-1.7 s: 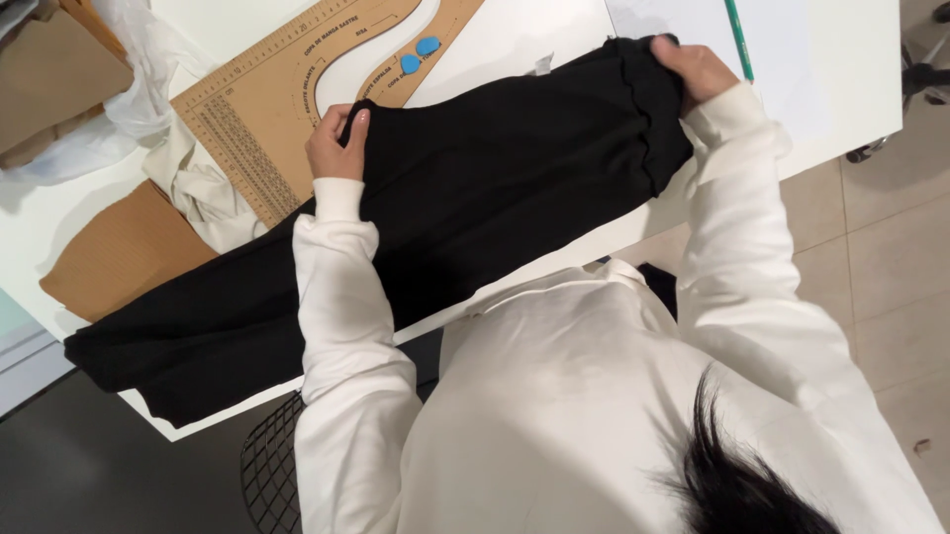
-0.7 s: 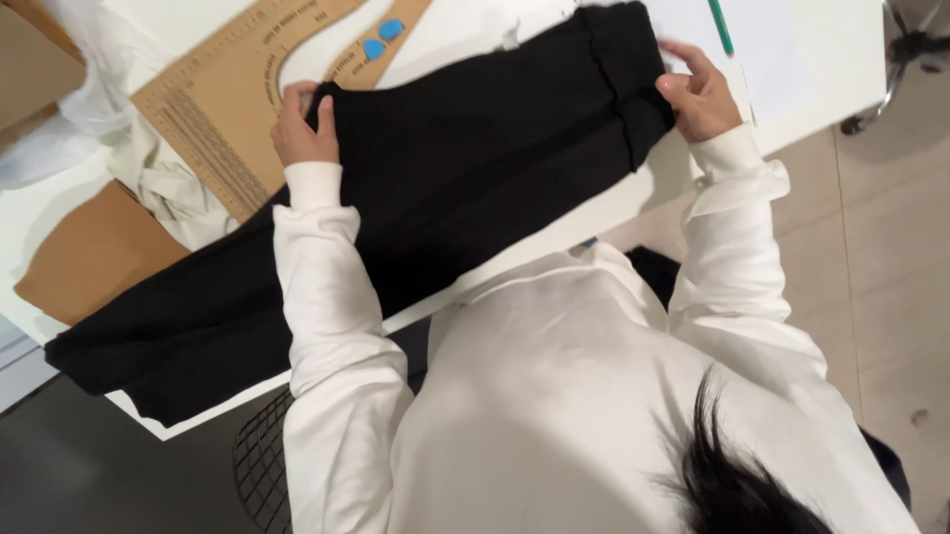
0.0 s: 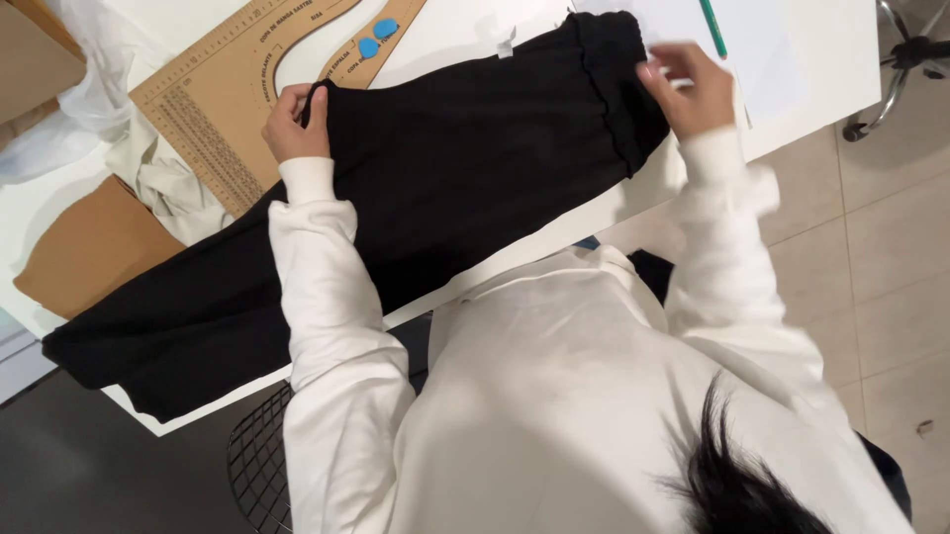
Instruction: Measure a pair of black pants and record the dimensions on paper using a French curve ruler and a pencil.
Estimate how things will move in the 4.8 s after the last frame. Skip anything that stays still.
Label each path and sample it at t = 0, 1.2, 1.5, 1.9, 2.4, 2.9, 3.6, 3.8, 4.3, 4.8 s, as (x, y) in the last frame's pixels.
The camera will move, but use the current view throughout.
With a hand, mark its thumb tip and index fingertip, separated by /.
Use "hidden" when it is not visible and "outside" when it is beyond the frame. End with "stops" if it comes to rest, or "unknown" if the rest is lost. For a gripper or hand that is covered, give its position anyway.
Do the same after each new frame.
black pants: (389, 200) (357, 220) (359, 228) (369, 224) (391, 219) (413, 237) (383, 194) stops
folded brown fabric: (98, 249) (98, 249) (98, 249) (131, 221) outside (244, 187) outside outside outside outside
tan French curve ruler: (255, 82) (255, 82) (255, 82) (255, 82) (255, 82) (255, 82) outside outside outside outside
small blue piece: (368, 47) (368, 47) (368, 47) (368, 47) (368, 47) (368, 47) outside outside outside outside
left hand: (322, 88)/(313, 92) (239, 230)/(209, 228) (186, 265)/(163, 277) (121, 227)/(61, 263) outside (189, 172)/(122, 154) outside outside unknown
right hand: (641, 73)/(654, 54) (420, 65)/(409, 52) (457, 62)/(443, 53) (456, 73)/(440, 61) (449, 77)/(441, 64) (453, 90)/(448, 76) (401, 38)/outside (442, 26)/outside outside outside

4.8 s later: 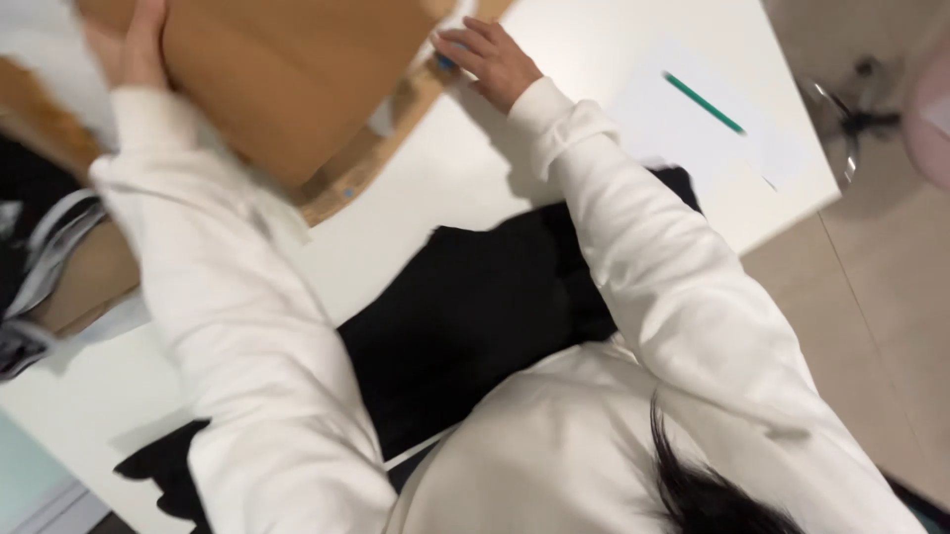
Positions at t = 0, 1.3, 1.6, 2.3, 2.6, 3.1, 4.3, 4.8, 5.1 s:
black pants: (416, 341) (487, 362) (482, 358) (479, 413) (502, 381) (476, 455) (515, 352) (501, 374) (511, 361)
tan French curve ruler: (393, 111) (439, 229) stops
left hand: (164, 18)/outside (463, 265)/(447, 271) (436, 251)/(431, 252) (420, 393)/(389, 360) (321, 504)/(290, 499) outside (284, 512)/(270, 533) (297, 528)/outside outside
right hand: (478, 83)/(450, 50) (689, 173)/(696, 161) (694, 185)/(700, 179) (459, 362)/(422, 360) (436, 463)/(389, 474) (475, 456)/(425, 438) (488, 301)/(480, 297) (482, 282)/(479, 280) (481, 275)/(481, 273)

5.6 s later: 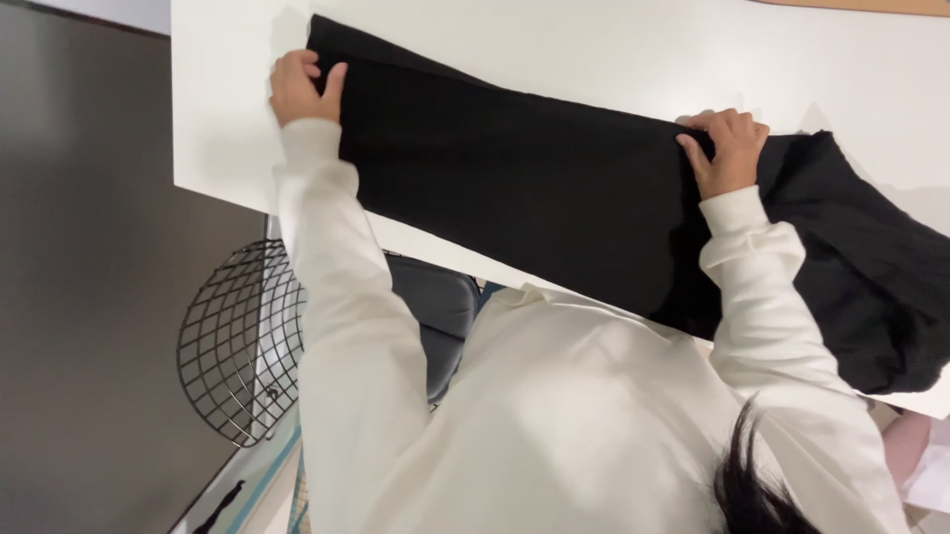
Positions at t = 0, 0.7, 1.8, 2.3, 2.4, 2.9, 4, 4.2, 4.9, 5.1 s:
black pants: (638, 215) (639, 214) (624, 204) (628, 206) (628, 207) (623, 231) (635, 202) (636, 202) (630, 203) (631, 211)
left hand: (339, 66)/(316, 64) (351, 60)/(330, 48) (313, 27)/(309, 20) (323, 56)/outside (329, 56)/(304, 2) (323, 163)/(303, 147) (510, 81)/(511, 53) (529, 91)/(542, 67) (516, 89)/(494, 68) (445, 55)/(423, 44)
right hand: (679, 140)/(686, 130) (665, 135)/(671, 124) (670, 125)/(673, 123) (675, 128)/(672, 119) (671, 128)/(672, 118) (520, 109)/(526, 93) (631, 111)/(635, 91) (646, 114)/(653, 108) (612, 112)/(617, 108) (631, 131)/(645, 121)

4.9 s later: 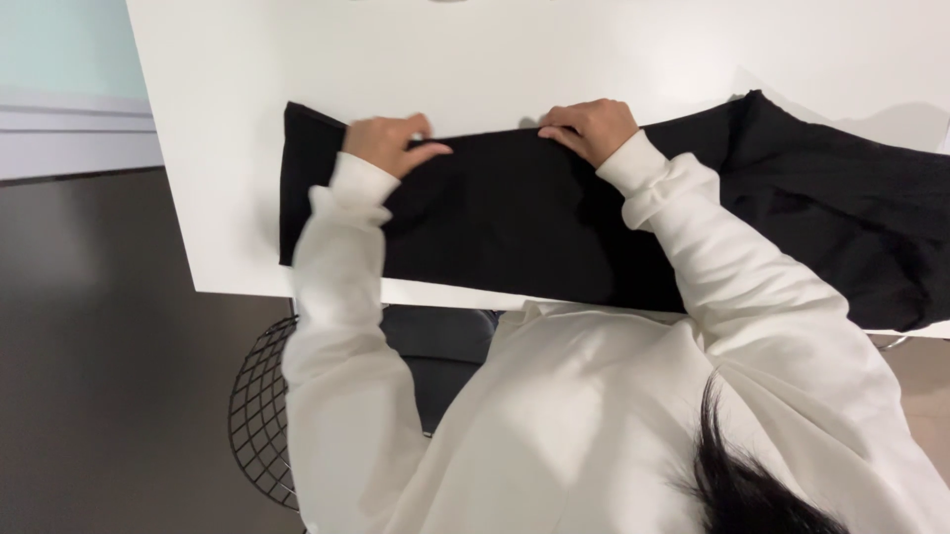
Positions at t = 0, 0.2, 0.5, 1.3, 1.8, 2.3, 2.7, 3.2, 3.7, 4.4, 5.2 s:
black pants: (586, 215) (592, 221) (620, 222) (624, 205) (626, 209) (622, 208) (613, 214) (604, 204) (594, 211) (602, 211) (595, 200)
left hand: (443, 148)/(418, 135) (373, 139)/(353, 135) (310, 141)/(294, 140) (307, 165)/(299, 158) (293, 164)/(285, 168) (315, 164)/(294, 155) (542, 145)/(525, 136) (558, 125)/(540, 110) (584, 130)/(579, 119) (509, 128)/(506, 124) (347, 145)/(316, 131)
right hand: (540, 137)/(546, 129) (566, 147)/(580, 131) (698, 146)/(715, 117) (848, 131)/(849, 125) (801, 128)/(785, 115) (632, 207)/(633, 157) (540, 307)/(502, 279) (532, 310)/(495, 291) (634, 175)/(620, 157) (639, 120)/(649, 113) (650, 110)/(662, 110)

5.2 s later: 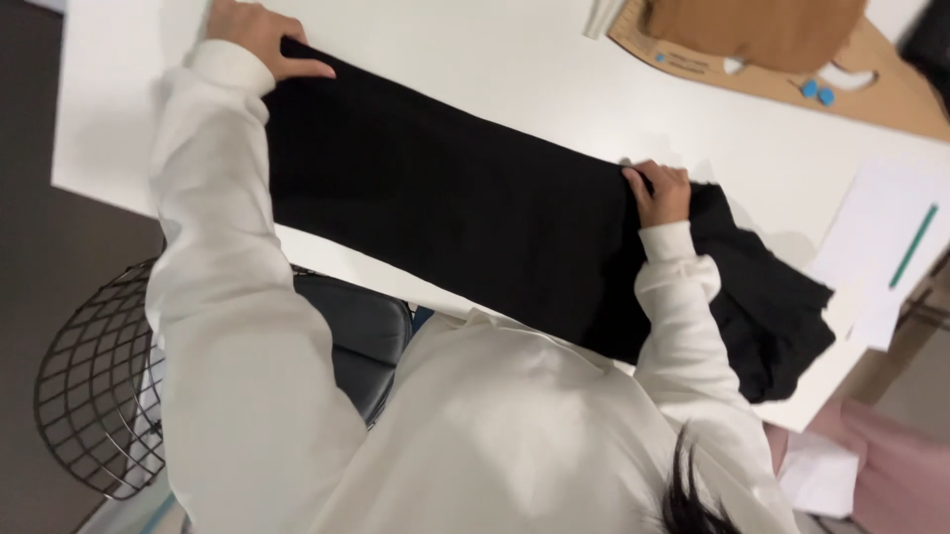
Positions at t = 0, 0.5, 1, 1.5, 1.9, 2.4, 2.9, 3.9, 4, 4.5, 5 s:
black pants: (542, 230) (541, 227) (555, 242) (568, 249) (582, 244) (575, 245) (581, 228) (581, 228) (581, 228) (583, 201) (571, 204)
left hand: (328, 79)/(297, 48) (267, 83)/(261, 68) (225, 89)/(222, 90) (271, 61)/(253, 57) (272, 103)/(244, 117) (265, 133)/(234, 144) (381, 134)/(349, 88) (668, 225)/(708, 189) (689, 218)/(729, 179) (700, 201)/(714, 183) (347, 66)/(326, 81)
right hand: (625, 171)/(634, 175) (626, 178)/(636, 176) (643, 181)/(654, 186) (576, 175)/(587, 166) (511, 222)/(505, 172) (526, 229)/(533, 176) (552, 232)/(563, 184) (811, 264)/(864, 253) (816, 276)/(876, 270) (821, 271)/(891, 266) (850, 273)/(874, 262)

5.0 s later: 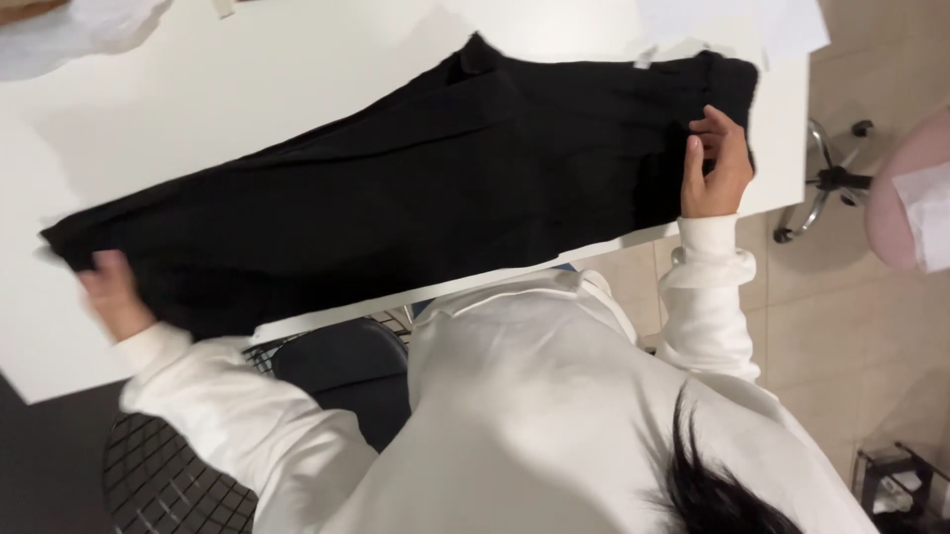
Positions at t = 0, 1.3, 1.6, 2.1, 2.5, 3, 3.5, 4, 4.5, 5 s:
black pants: (438, 193) (463, 180) (492, 179) (474, 170) (488, 149) (486, 151) (497, 155) (483, 156) stops
left hand: (130, 245)/(127, 268) (82, 288)/(90, 282) (145, 285)/(125, 286) (140, 291)/(120, 298) (157, 277)/(127, 285) (148, 282)/(120, 276) (120, 190)/(107, 204) (88, 279)/(100, 270) (90, 190)/(89, 180) (90, 186)/(93, 185)
right hand: (692, 133)/(709, 106) (584, 140)/(575, 108) (572, 111)/(562, 97) (517, 57)/(519, 50) (506, 66)/(506, 50) (503, 54)/(504, 43) (491, 75)/(500, 59) (492, 71)/(502, 65) (485, 52)/(490, 51) (485, 59)/(492, 58)

